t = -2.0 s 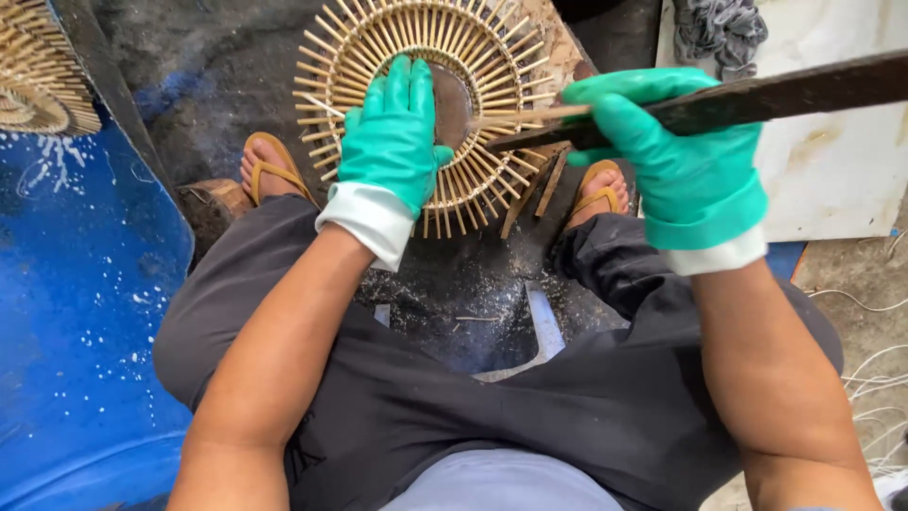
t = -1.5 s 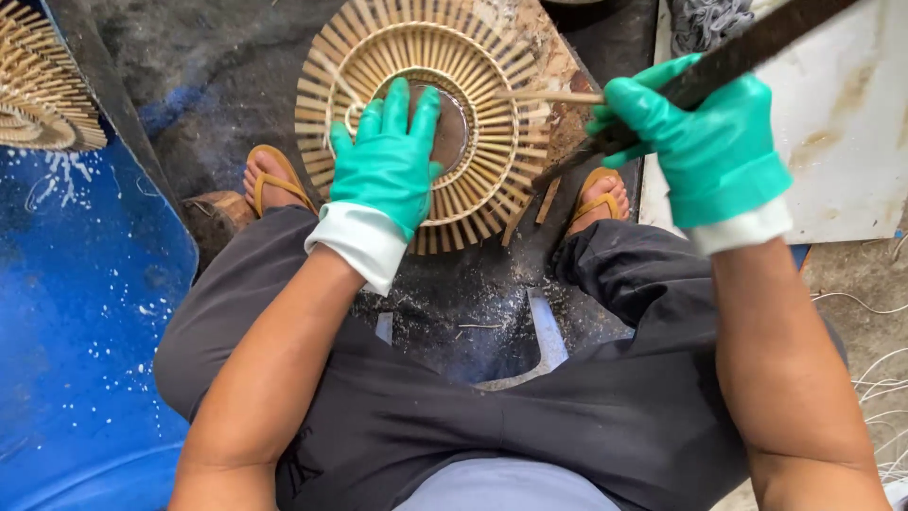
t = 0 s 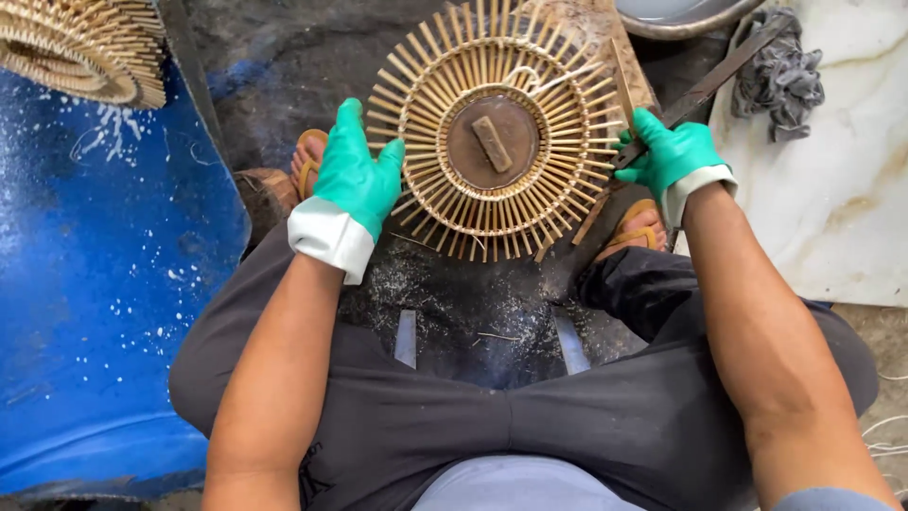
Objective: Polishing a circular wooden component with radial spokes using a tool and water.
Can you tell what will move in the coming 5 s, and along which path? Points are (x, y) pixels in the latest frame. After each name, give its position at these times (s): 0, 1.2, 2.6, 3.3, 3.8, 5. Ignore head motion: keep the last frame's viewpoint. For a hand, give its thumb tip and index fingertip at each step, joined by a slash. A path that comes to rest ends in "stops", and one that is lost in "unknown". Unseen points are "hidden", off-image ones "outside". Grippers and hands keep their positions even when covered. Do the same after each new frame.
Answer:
round spoked rattan frame: (494, 133) (491, 132) (502, 125) (482, 95) (483, 64) (505, 72)
long dark metal file: (698, 94) (629, 98) hidden (636, 63) stops
thin wooden stick: (624, 91) hidden (620, 140) stops
left hand: (397, 144)/(353, 99) (439, 157)/(405, 100) (434, 160)/(426, 142) (515, 179)/(488, 71) (454, 149)/(493, 98) (453, 83)/outside
right hand: (639, 111)/(629, 131) (613, 132)/(636, 134) (572, 5)/(575, 12) outside outside (624, 46)/(639, 68)

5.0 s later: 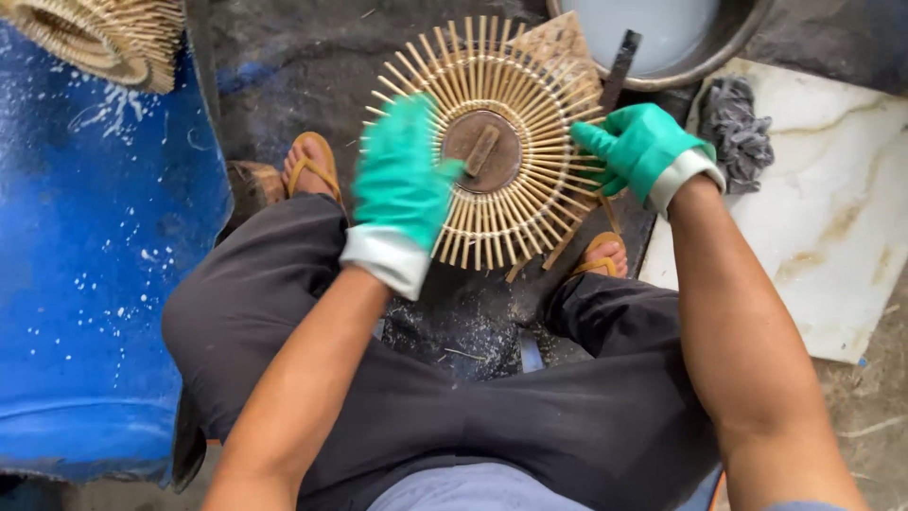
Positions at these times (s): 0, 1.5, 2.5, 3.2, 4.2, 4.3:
round spoked rattan frame: (482, 145) (426, 147) (430, 158) (435, 151) (433, 142) (437, 150)
long dark metal file: (610, 97) (576, 358) (547, 312) (547, 309) (544, 295) (543, 301)
left hand: (440, 151)/(406, 86) (451, 167)/(427, 122) (453, 211)/(469, 126) (458, 185)/(481, 148) (458, 156)/(478, 121) (457, 158)/(477, 117)
right hand: (574, 129)/(588, 147) (577, 283)/(568, 260) (557, 277)/(519, 281) (568, 266)/(527, 267) stops

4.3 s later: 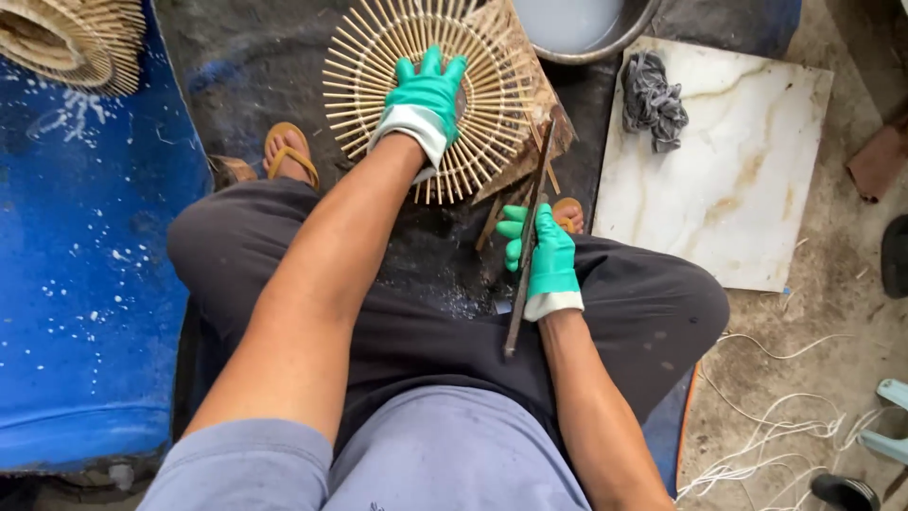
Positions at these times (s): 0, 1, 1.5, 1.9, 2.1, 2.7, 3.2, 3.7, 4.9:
round spoked rattan frame: (430, 97) (434, 91) (438, 92) (437, 86) (440, 90) (441, 90) (442, 90) stops
long dark metal file: (529, 237) (533, 234) (531, 248) (536, 231) (538, 231) (541, 240) (545, 231) (546, 235) (554, 224)
left hand: (448, 103)/(466, 66) (456, 103)/(471, 66) (457, 105)/(477, 75) (461, 122)/(459, 56) (454, 119)/(464, 68) (460, 131)/(476, 64) (459, 126)/(470, 70) (458, 136)/(481, 67) (456, 138)/(467, 71)
right hand: (545, 201)/(510, 207) (543, 199)/(509, 209) (548, 197)/(516, 204) (549, 196)/(515, 206) (548, 196)/(517, 208) (550, 194)/(517, 208) (551, 194)/(518, 209) (566, 193)/(531, 201) (558, 190)/(529, 208)

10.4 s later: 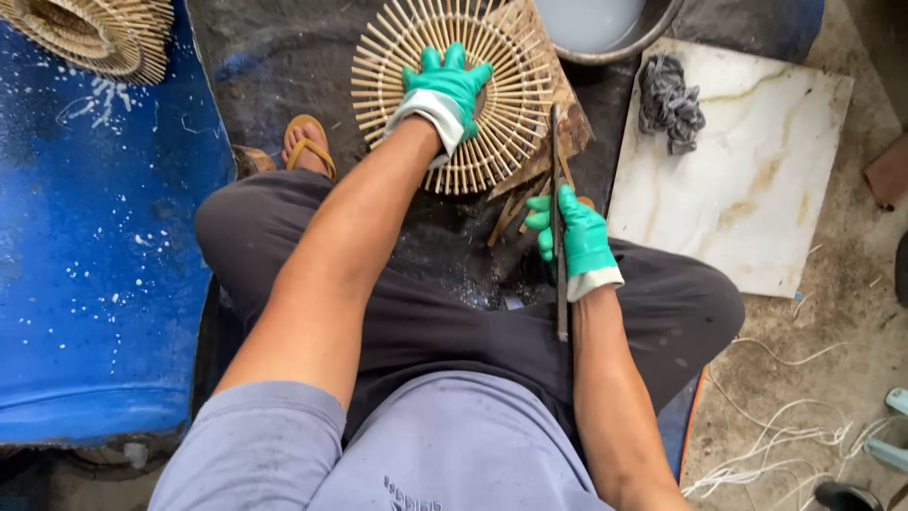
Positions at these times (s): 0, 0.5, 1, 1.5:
left hand: (461, 133)/(487, 68) (479, 136)/(483, 65) (459, 124)/(481, 62) (450, 121)/(481, 69)

